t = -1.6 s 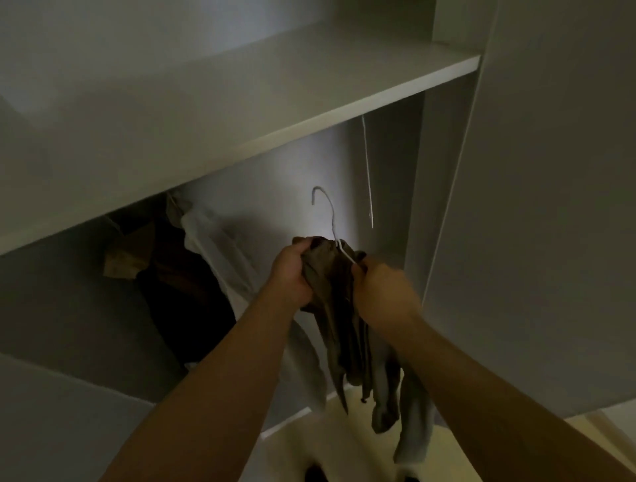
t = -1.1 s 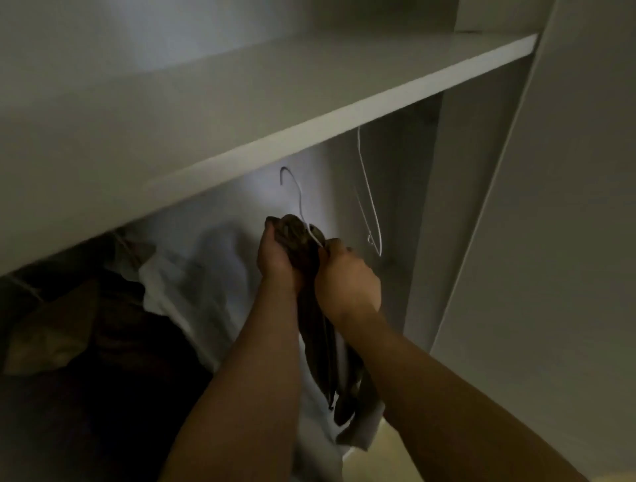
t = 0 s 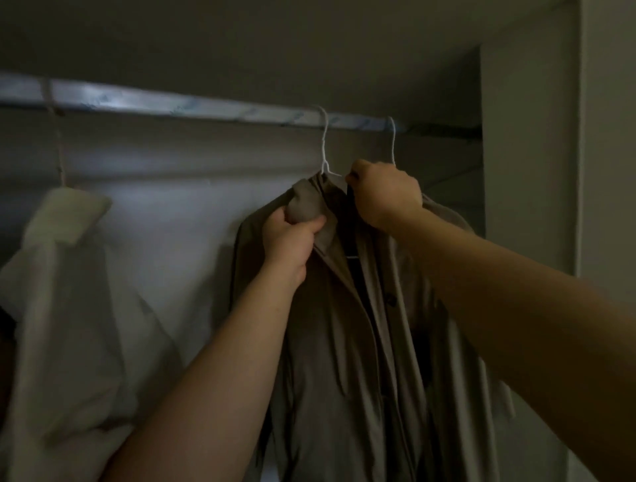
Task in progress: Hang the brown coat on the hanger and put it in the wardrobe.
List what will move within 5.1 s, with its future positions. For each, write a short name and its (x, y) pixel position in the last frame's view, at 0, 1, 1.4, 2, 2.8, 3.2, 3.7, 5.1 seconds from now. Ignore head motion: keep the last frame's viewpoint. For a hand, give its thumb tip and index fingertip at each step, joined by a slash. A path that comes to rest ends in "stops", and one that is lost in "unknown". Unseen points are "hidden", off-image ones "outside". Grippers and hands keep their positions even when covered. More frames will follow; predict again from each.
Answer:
brown zip-up coat: (358, 343) (335, 335) (355, 377) (364, 421) (351, 427) (349, 420) (350, 423) (349, 431)
left hand: (322, 214)/(306, 202) outside outside outside outside outside stops
right hand: (351, 173)/(355, 181) outside outside outside outside outside stops

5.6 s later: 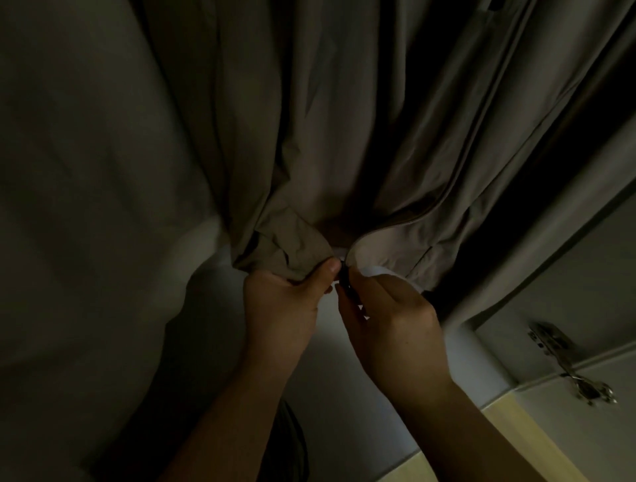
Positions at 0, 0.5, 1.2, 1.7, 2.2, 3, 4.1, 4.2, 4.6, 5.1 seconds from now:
brown zip-up coat: (368, 114) (368, 112) (356, 122) (358, 132) (352, 133) (354, 128) (384, 55) (383, 40) outside outside
left hand: (331, 265)/(316, 248) (323, 271)/(323, 265) (319, 260)/(323, 261) (329, 274)/(325, 274) (316, 269)/(312, 269) (311, 285)/(297, 304) (347, 247)/(335, 228) (334, 245)/(318, 231) (316, 249)/(286, 242) (365, 176)/(333, 188)
right hand: (345, 289)/(349, 286) (344, 307)/(342, 288) (339, 296)/(343, 282) (332, 297)/(346, 292) (323, 288)/(318, 295) (322, 289)/(322, 285) (374, 216)/(373, 216) (399, 166)/(397, 173) (398, 102)/(401, 114) outside

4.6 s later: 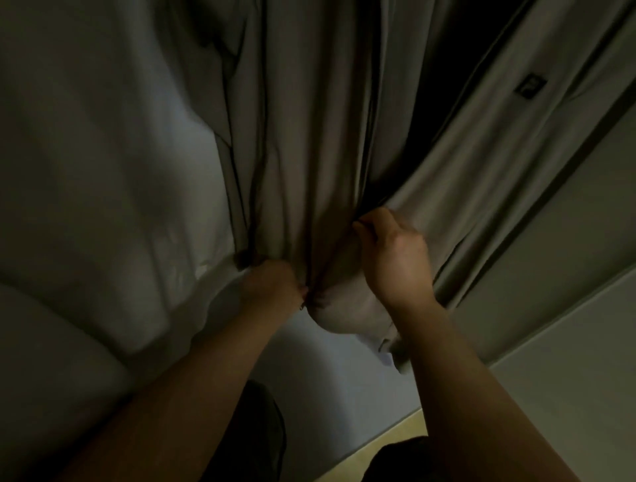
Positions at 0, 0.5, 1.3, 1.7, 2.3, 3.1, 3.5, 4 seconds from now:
brown zip-up coat: (378, 134) (370, 114) (399, 85) (413, 92) (452, 61) (437, 42) (445, 14) (440, 24)
left hand: (308, 284)/(287, 277) (343, 244)/(324, 251) (378, 122)/(355, 141) (404, 56)/(378, 74) outside outside outside outside
right hand: (360, 221)/(362, 223) (379, 170)/(383, 173) (427, 0)/(438, 10) outside outside outside outside outside

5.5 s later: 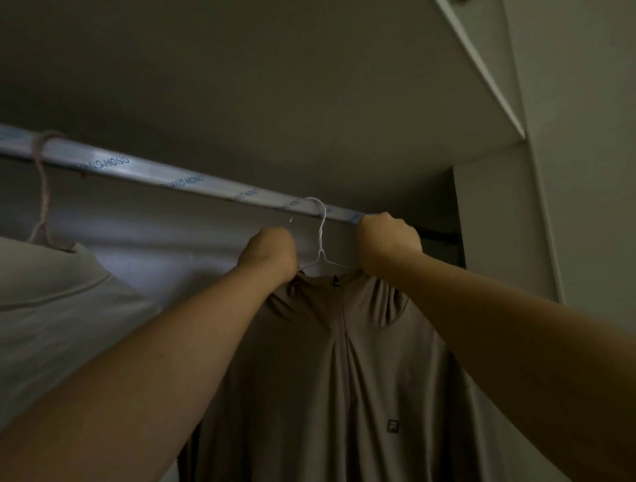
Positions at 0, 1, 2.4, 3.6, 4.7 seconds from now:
brown zip-up coat: (343, 388) (333, 391) (357, 429) (336, 450) outside
white wire hanger: (323, 259) (323, 259) (323, 259) (296, 267) hidden
left hand: (280, 259)/(277, 261) (295, 241)/(304, 244) (206, 332)/(203, 339) (284, 225)/(292, 234) (321, 276)/(301, 291)
right hand: (366, 248)/(365, 233) (346, 236)/(339, 239) (433, 288)/(451, 316) (352, 315)/(352, 346) (463, 313)/(481, 289)

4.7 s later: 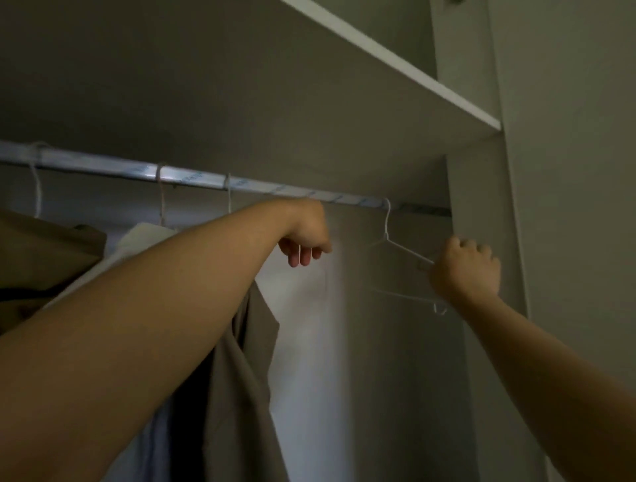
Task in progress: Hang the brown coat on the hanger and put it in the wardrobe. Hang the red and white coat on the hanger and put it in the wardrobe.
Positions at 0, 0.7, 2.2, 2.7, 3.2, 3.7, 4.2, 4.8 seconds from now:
white wire hanger: (397, 258) (391, 243) (438, 441) outside outside hidden hidden hidden
left hand: (327, 245)/(314, 256) (338, 248)/(332, 255) (410, 335)/(406, 332) (411, 315)/(401, 325) outside unknown
right hand: (437, 272)/(453, 254) (447, 237)/(439, 255) outside outside unknown

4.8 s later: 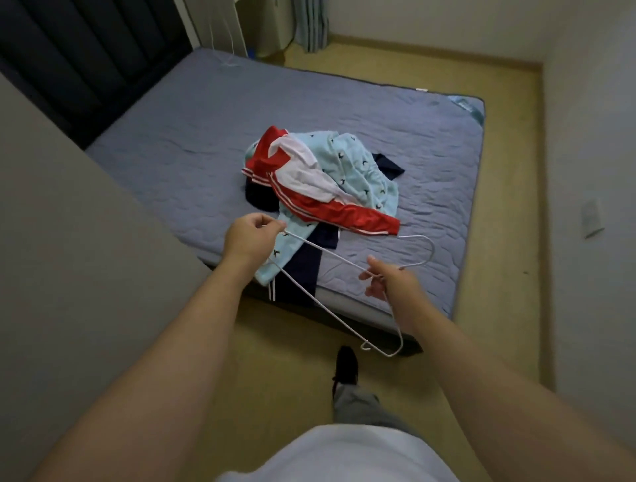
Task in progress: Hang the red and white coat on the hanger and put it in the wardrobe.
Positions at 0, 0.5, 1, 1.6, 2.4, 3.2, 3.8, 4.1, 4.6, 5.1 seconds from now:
white wire hanger: (348, 283) (330, 191) (319, 171) (312, 156) (305, 132) (207, 332) outside outside outside outside
red and white coat: (308, 184) (308, 184) (302, 180) (297, 180) (276, 184) (119, 372) outside outside outside outside
left hand: (281, 222)/(277, 234) (262, 157)/(258, 163) (296, 169)/(294, 161) (273, 165)/(273, 171) (241, 130)/(246, 138) outside unknown
right hand: (367, 263)/(362, 278) (330, 185)/(328, 190) (316, 172)/(319, 178) (312, 155)/(313, 162) (306, 122)/(309, 135) (188, 291)/(165, 285) outside outside outside outside

